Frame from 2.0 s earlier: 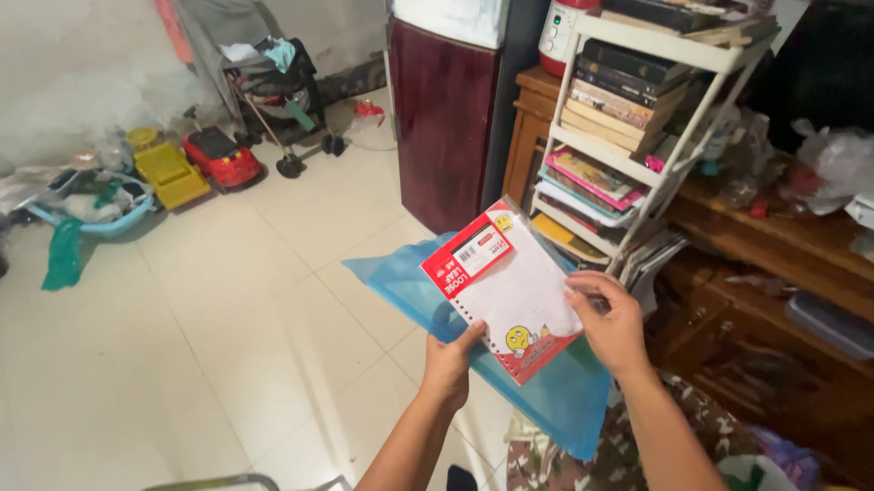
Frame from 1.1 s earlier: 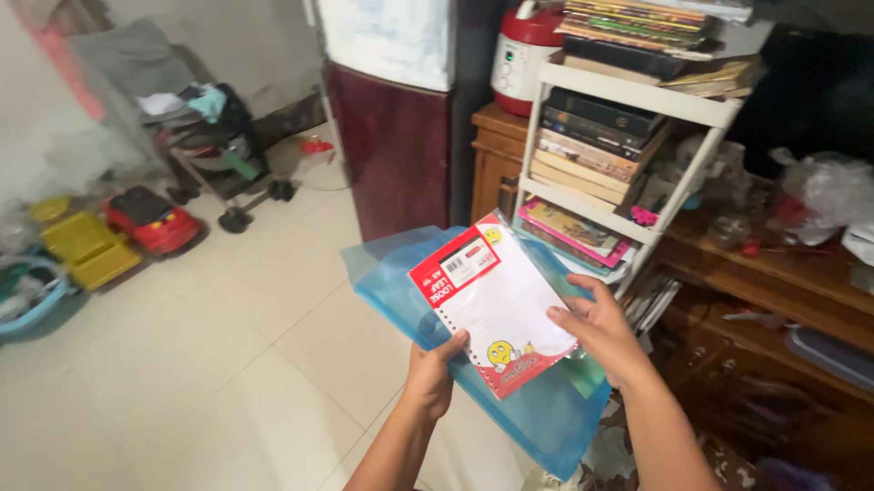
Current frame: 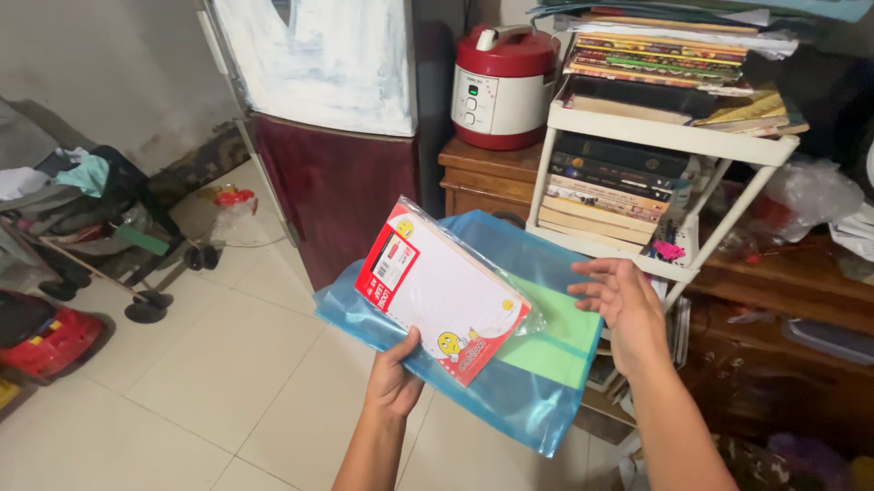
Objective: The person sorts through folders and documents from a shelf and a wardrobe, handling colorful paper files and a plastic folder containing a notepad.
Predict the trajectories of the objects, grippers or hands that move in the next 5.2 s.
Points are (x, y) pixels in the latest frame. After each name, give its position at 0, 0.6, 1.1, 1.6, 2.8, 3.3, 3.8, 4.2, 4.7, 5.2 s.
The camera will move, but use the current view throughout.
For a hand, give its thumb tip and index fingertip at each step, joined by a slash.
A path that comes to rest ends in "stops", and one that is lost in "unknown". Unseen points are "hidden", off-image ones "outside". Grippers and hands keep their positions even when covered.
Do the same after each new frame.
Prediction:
translucent blue plastic folder with green notepad inside: (489, 327) (487, 308) (504, 317) (515, 305) (452, 326) (457, 327) (537, 348) (538, 351) (511, 346) (512, 334)
red and white loose-leaf paper pack: (444, 291) (444, 296) (431, 317) (421, 334) (495, 256) (655, 284) (728, 337) (739, 310) (765, 285) (833, 196)
left hand: (417, 330)/(415, 306) (419, 320)/(425, 297) (411, 302)/(429, 299) (422, 287)/(451, 286) (400, 311)/(416, 307) (422, 309)/(433, 308) (503, 321)/(515, 322) (508, 327)/(519, 329) (481, 332)/(495, 333) (482, 331)/(496, 331)
right hand: (629, 260)/(592, 266) (495, 316)/(488, 298) (471, 337)/(468, 343) (462, 356)/(466, 365) (546, 282)/(550, 263) (693, 325)/(704, 310) (765, 379)/(782, 373) (772, 354)/(798, 352) (800, 337)/(817, 326) (869, 253)/outside

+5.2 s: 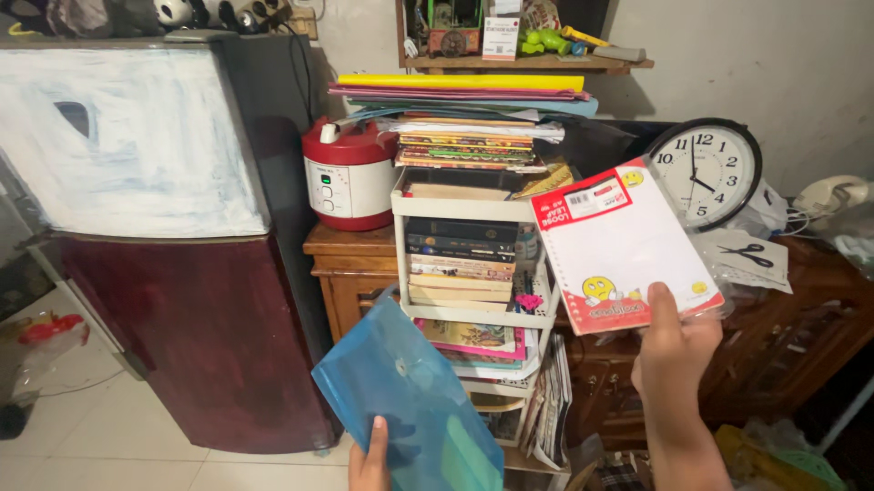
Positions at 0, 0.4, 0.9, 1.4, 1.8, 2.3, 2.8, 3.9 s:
translucent blue plastic folder with green notepad inside: (410, 412) (407, 419) (399, 443) (410, 461) (376, 466) (361, 454) (360, 456) (385, 418)
red and white loose-leaf paper pack: (624, 245) (571, 167) (541, 340) (499, 398) (470, 366) (463, 345) (451, 333) hidden
left hand: (377, 419)/(394, 412) (374, 428)/(388, 421) (360, 434)/(378, 431) (371, 439)/(390, 436) (330, 450)/(353, 447) (315, 446)/(339, 442) (319, 446)/(340, 444) (349, 434)/(356, 444)
right hand: (658, 290)/(671, 258) (618, 203)/(628, 177) (581, 344)/(580, 326) (541, 400)/(535, 395) (506, 368)/(504, 366) (484, 366)/(489, 357) (486, 346)/(493, 337) (423, 349)/(425, 334)

